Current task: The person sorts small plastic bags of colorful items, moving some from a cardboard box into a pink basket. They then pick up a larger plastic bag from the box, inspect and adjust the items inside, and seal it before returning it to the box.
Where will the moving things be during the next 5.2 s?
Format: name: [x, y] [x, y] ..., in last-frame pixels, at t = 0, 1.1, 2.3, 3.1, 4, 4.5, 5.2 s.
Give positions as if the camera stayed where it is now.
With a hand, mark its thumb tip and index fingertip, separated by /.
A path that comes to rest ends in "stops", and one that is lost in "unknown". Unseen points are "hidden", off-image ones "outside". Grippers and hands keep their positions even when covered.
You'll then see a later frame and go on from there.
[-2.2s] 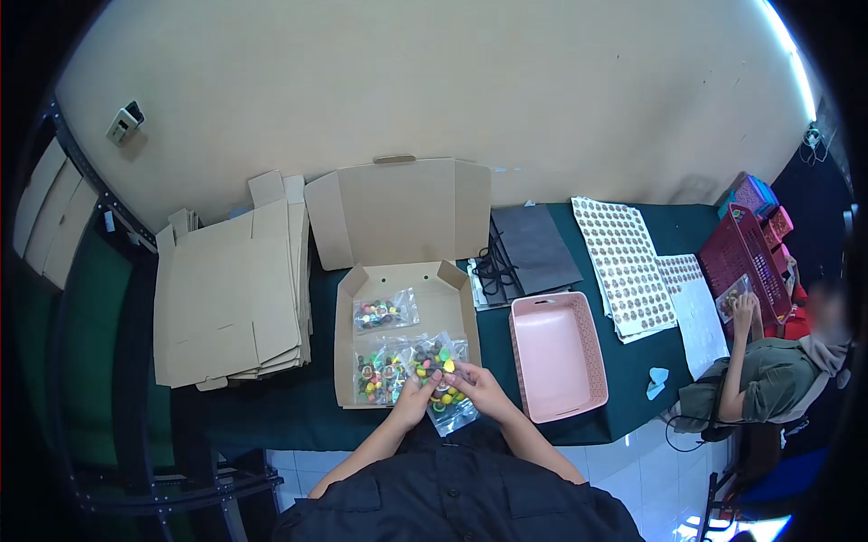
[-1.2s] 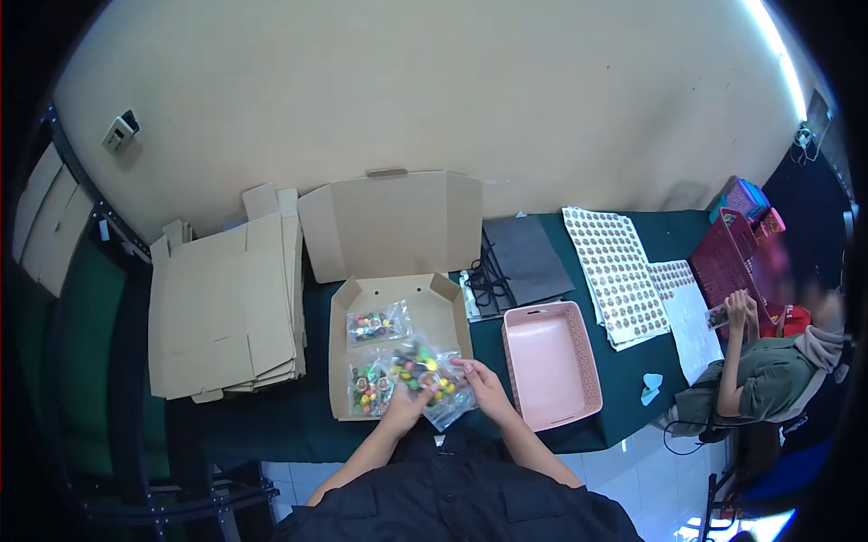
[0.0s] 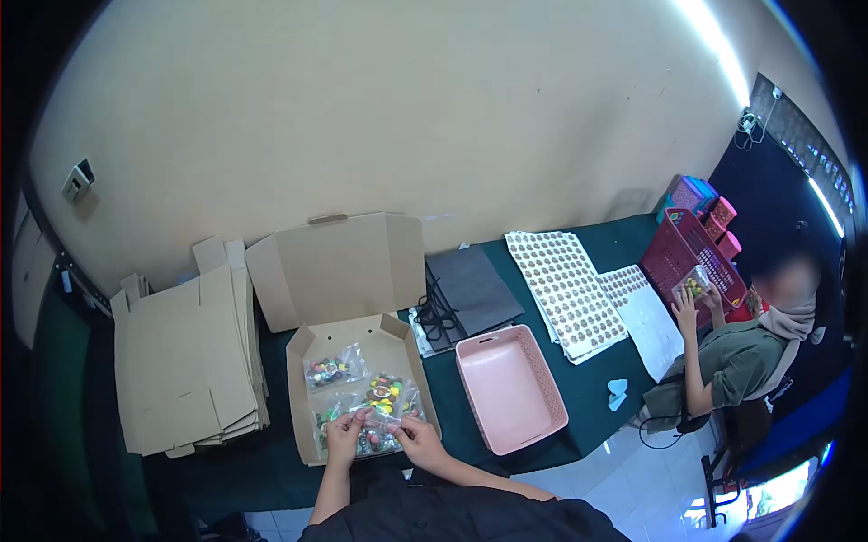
clear bag of colorful items: [384, 404] [392, 413] [364, 354] [377, 362] [376, 358] [372, 346] [376, 356]
clear zip bag of colorful items: hidden hidden [501, 399] [499, 402] [519, 377] stops
left hand: [361, 413]/[366, 409] [414, 434]/[407, 439] [357, 360]/[345, 357] [374, 387]/[371, 365] [361, 382]/[362, 367] [361, 375]/[367, 370] [377, 384]/[375, 369]
right hand: [391, 428]/[393, 431] [425, 404]/[416, 403] [431, 377]/[423, 375] [510, 420]/[519, 395] [522, 387]/[517, 388] [526, 390]/[520, 390] [529, 392]/[522, 395]

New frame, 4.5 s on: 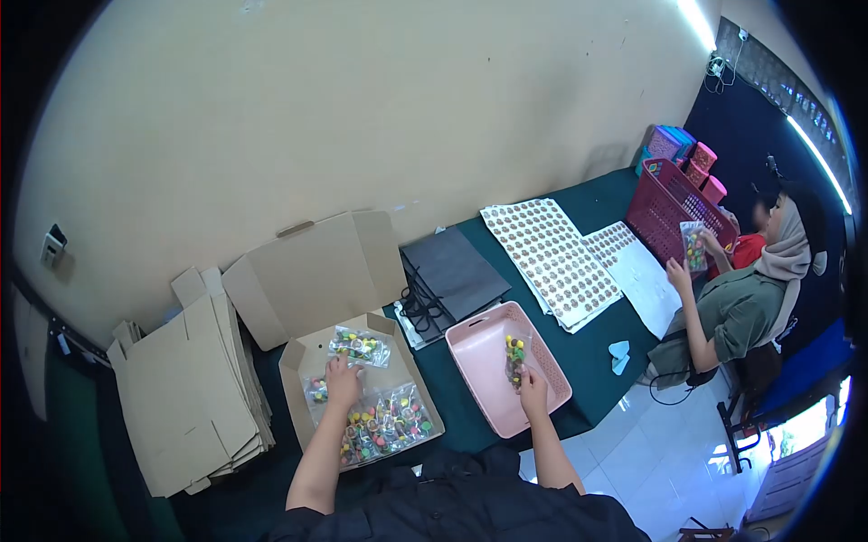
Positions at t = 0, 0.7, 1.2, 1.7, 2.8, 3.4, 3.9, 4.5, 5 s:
clear bag of colorful items: [361, 348] [366, 358] [369, 364] [363, 372] stops
clear zip bag of colorful items: [515, 358] [518, 361] [513, 358] [519, 361] [405, 376] [389, 401] [388, 400] [388, 400] [395, 402]
left hand: [356, 379]/[361, 373] [372, 386]/[368, 371] [350, 384]/[350, 361] [351, 390]/[347, 365] [416, 410]/[406, 384] [387, 407]/[385, 397] unknown
right hand: [523, 369]/[517, 370] [527, 370]/[520, 374] [523, 367]/[517, 368] [528, 371]/[522, 373] [426, 410]/[423, 383] [394, 402]/[395, 406] [399, 394]/[394, 405] [397, 396]/[393, 406] [397, 402]/[395, 400]

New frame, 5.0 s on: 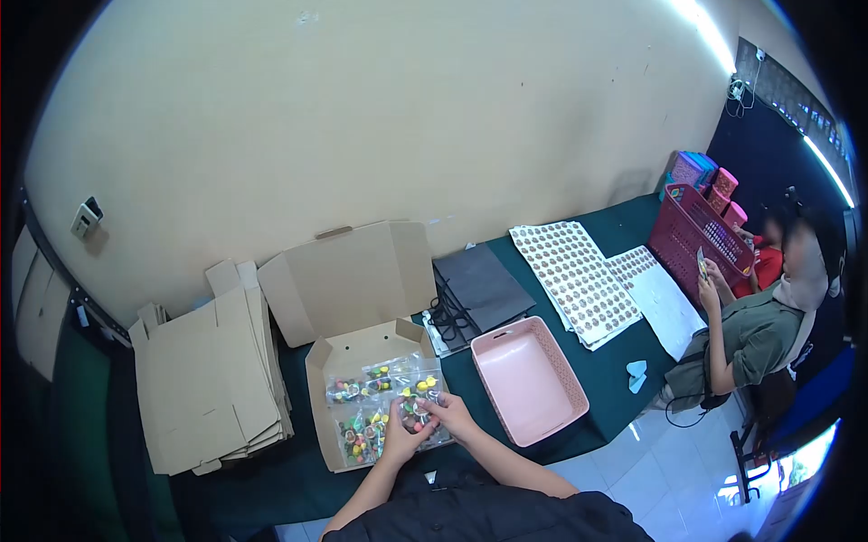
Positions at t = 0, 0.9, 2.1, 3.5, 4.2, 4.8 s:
left hand: [433, 425]/[406, 398] [399, 407]/[398, 402] [428, 425]/[412, 404] [433, 424]/[420, 403] [408, 411]/[411, 406] [432, 424]/[417, 406]
right hand: [422, 400]/[420, 399] [421, 401]/[417, 410] [422, 410]/[421, 418] [427, 406]/[426, 414] [424, 414]/[420, 421] [431, 406]/[427, 418]

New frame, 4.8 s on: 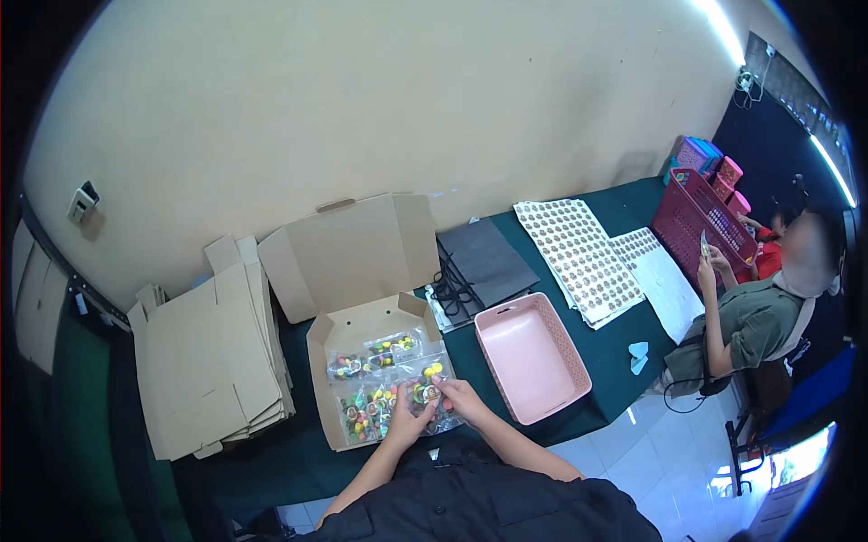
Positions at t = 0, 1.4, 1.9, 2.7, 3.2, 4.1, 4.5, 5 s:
left hand: [436, 401]/[421, 382] [416, 393]/[414, 385] [437, 406]/[418, 384] [387, 376]/[391, 371] [414, 382]/[415, 369] [383, 380]/[390, 366] [423, 389]/[423, 380] [399, 385]/[416, 381]
right hand: [435, 382]/[431, 394] [429, 387]/[422, 379] [436, 383]/[428, 382] [438, 370]/[426, 371] [427, 367]/[432, 353] [443, 368]/[425, 370] [429, 372]/[428, 360] [446, 361]/[435, 371]

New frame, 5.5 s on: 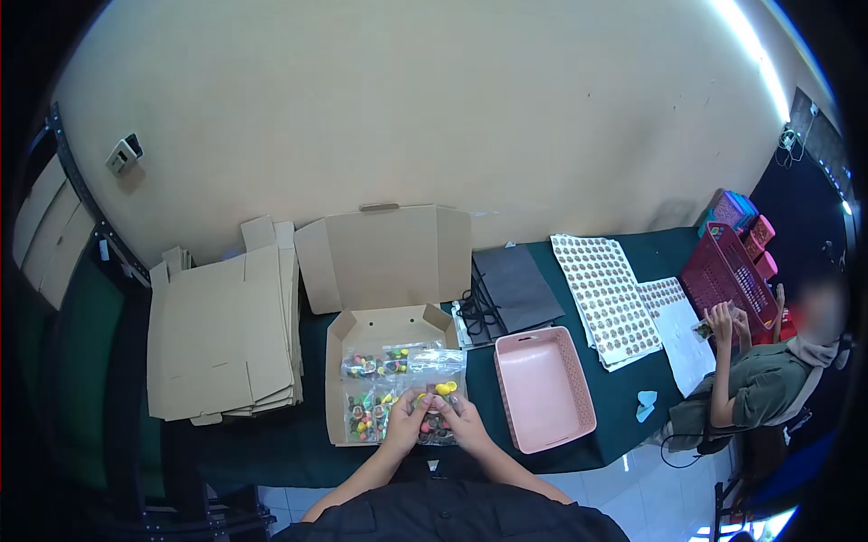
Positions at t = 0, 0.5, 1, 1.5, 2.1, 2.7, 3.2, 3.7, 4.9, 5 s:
clear zip bag of colorful items: [438, 393] [443, 395] [439, 394] [439, 394] [448, 396] [434, 400] [448, 403] [442, 407] [449, 423] [453, 413]
left hand: [428, 397]/[433, 394] [445, 416]/[437, 391] [443, 408]/[436, 391] [428, 399]/[431, 389] [454, 419]/[442, 394] [418, 396]/[423, 388] [453, 422]/[437, 391] [417, 401]/[426, 385] [440, 416]/[447, 403] [451, 432]/[452, 415]
right hand: [444, 399]/[441, 381] [450, 395]/[441, 398] [448, 394]/[438, 396] [443, 401]/[435, 399] [448, 398]/[445, 403] [445, 397]/[432, 400] [464, 389]/[457, 388] [460, 399]/[447, 398] [473, 387]/[459, 391] [486, 380]/[467, 384]

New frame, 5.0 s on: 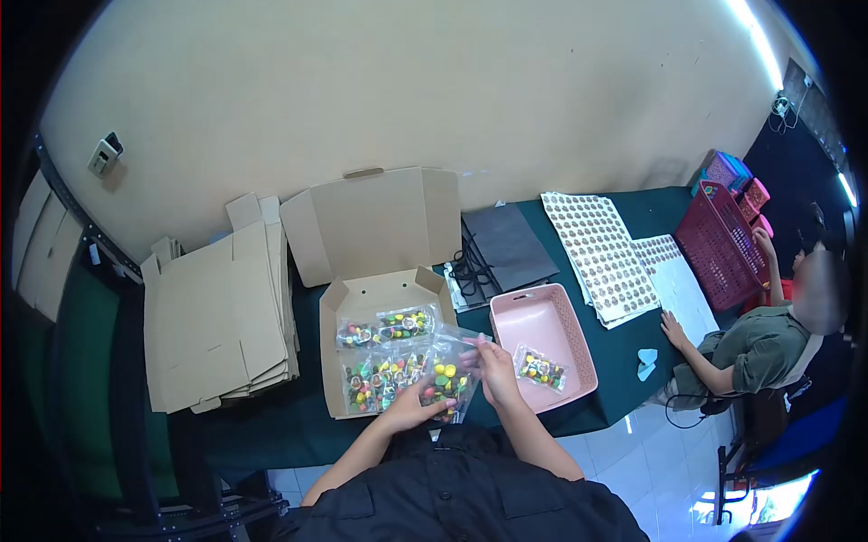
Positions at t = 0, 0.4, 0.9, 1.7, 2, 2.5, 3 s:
clear zip bag of colorful items: [449, 375] [429, 374] [422, 373] [379, 352] [370, 377] [369, 373] [371, 370]
clear bag of yellow and green items: [541, 370] [541, 370] [541, 370] [541, 370] [528, 365] [545, 355] [485, 332]
left hand: [449, 396]/[449, 378] [428, 378]/[431, 379] [397, 374]/[402, 372] [394, 377]/[389, 365] [381, 396]/[363, 383] [389, 406]/[383, 369] [409, 370]/[389, 338]
right hand: [481, 339]/[461, 344] [446, 380]/[463, 357] [436, 382]/[447, 347] [455, 365]/[448, 366] [526, 349]/[525, 343] [543, 372]/[557, 363] [488, 349]/[487, 333]

